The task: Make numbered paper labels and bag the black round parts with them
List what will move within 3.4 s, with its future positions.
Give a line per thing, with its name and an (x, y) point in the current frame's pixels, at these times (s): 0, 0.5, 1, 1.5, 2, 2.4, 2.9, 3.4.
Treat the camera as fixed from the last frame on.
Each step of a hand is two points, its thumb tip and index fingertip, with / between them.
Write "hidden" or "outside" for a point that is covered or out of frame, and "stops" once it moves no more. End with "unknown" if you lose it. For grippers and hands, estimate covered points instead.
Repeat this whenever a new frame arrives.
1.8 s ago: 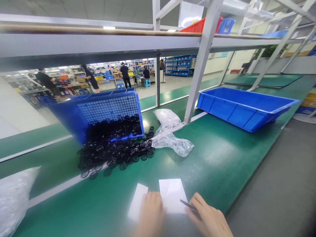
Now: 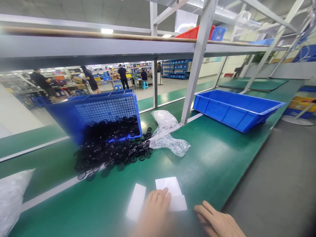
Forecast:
black pen: hidden (207, 194) (196, 194) (196, 199) (218, 197) (222, 201) (226, 203) (228, 205)
white paper with handwritten numbers: (171, 194) (176, 202) (185, 215) (186, 217) (195, 212) (197, 213) (199, 214) (200, 216)
left hand: (170, 216)/(171, 197) (182, 189)/(176, 190) (181, 196)/(179, 199) (182, 191)/(178, 197) (174, 184)/(175, 191) (175, 184)/(175, 191) (177, 184)/(176, 192) (178, 185)/(177, 193)

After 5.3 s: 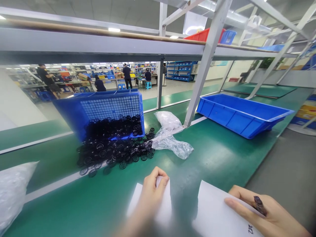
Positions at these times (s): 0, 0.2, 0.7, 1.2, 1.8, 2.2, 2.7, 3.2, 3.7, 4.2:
black pen: hidden (239, 195) (213, 188) (205, 198) (197, 208) (193, 201) (193, 201) (200, 207) (209, 214) (219, 221)
white paper with handwritten numbers: hidden (210, 208) (186, 187) (184, 207) (179, 199) (179, 199) (178, 199) (180, 199) (180, 200) (184, 199)
left hand: (167, 176)/(167, 184) (165, 180)/(165, 186) (173, 183)/(175, 186) (170, 216)/(173, 219) (167, 204)/(166, 208) (165, 206)/(165, 209) (166, 214)/(170, 215) (166, 219)/(171, 215) (162, 219)/(168, 209) (180, 213)/(180, 196)

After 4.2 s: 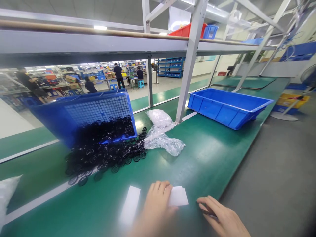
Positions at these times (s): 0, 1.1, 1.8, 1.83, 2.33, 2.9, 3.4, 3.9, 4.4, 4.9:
black pen: (209, 213) (187, 192) (194, 181) (195, 179) (205, 187) (196, 188) (201, 197) (158, 188) (131, 182) (146, 193)
white paper with handwritten numbers: (177, 196) (176, 218) (178, 213) (178, 213) (178, 206) (173, 193) (178, 188) (144, 190) (120, 193) (97, 213)
white paper strip with ragged edge: hidden hidden hidden hidden hidden hidden (159, 184) (149, 176) outside (133, 225)
left hand: (174, 210)/(172, 193) (172, 195)/(171, 196) (169, 183)/(165, 190) (168, 182)/(165, 189) (164, 176)/(163, 184) (157, 170)/(157, 177) (153, 168)/(153, 180) (143, 163)/(144, 174) (107, 222)/(110, 233) (124, 208)/(125, 218)
right hand: (204, 208)/(199, 207) (178, 195)/(180, 200) (179, 193)/(183, 194) (180, 191)/(184, 193) (184, 183)/(196, 196) (179, 190)/(179, 198) (182, 187)/(185, 198) unknown

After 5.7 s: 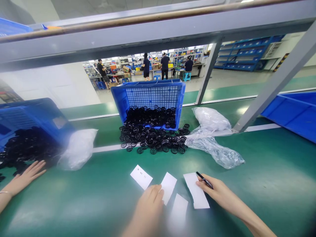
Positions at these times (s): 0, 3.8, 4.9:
blank white paper slip: (179, 212) (181, 210) (184, 224)
white paper strip with ragged edge: (197, 190) (191, 186) (191, 186)
left hand: (160, 202)/(173, 192) (180, 219)/(182, 219) (196, 219)/(190, 223)

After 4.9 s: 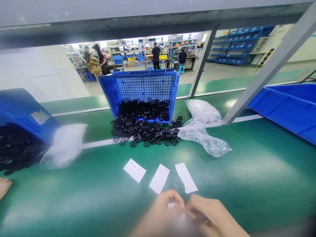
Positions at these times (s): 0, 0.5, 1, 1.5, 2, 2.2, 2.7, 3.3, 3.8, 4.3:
black pen: hidden (211, 215) (221, 225) (193, 192) (179, 163) (180, 166) (185, 176) (191, 190) (190, 190) (183, 197)
blank white paper strip: (159, 178) (159, 178) (159, 178) (159, 178) (163, 176) (163, 176) (168, 185) (171, 186) (171, 187) (172, 193)
blank white paper slip: (177, 212) (178, 209) (172, 210) (166, 211) (161, 212) (161, 212) (161, 212) (161, 212) (161, 212) hidden
small white paper piece: hidden hidden (196, 203) (184, 207) stops
left hand: (188, 206)/(182, 210) (180, 193)/(177, 200) (176, 197)/(178, 202) (174, 217)/(175, 208) (162, 173)/(161, 174) (163, 175)/(159, 175) (168, 182)/(170, 181) (163, 176)/(176, 184) (173, 187)/(177, 189) (171, 188)/(180, 193)
right hand: (197, 217)/(199, 223) (193, 209)/(208, 221) (202, 209)/(200, 211) (187, 189)/(184, 190) (170, 162)/(172, 167) (178, 171)/(169, 166) (182, 191)/(174, 191) (178, 186)/(182, 194) (177, 187)/(181, 196) (180, 190)/(174, 191)

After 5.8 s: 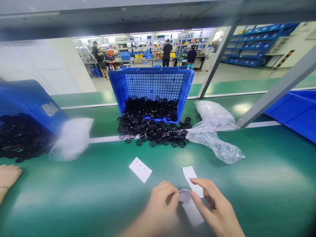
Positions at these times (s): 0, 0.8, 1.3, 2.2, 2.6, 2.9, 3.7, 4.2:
black pen: hidden (205, 205) hidden hidden hidden (208, 204) (213, 206) (204, 212)
blank white paper strip: (184, 196) (186, 205) (183, 207) (182, 194) (181, 193) (182, 194) (185, 205) (179, 208)
left hand: (179, 194)/(180, 203) (180, 203)/(180, 210) (178, 204)/(175, 209) (181, 194)/(178, 197) (178, 191)/(176, 198) (180, 193)/(177, 199) (186, 204)/(180, 191) (188, 210)/(184, 210)
right hand: (192, 193)/(188, 185) (196, 200)/(195, 207) (191, 205)/(192, 214) (193, 195)/(190, 191) (193, 196)/(191, 194) (189, 195)/(193, 201) (193, 199)/(191, 202) (189, 210)/(192, 218)

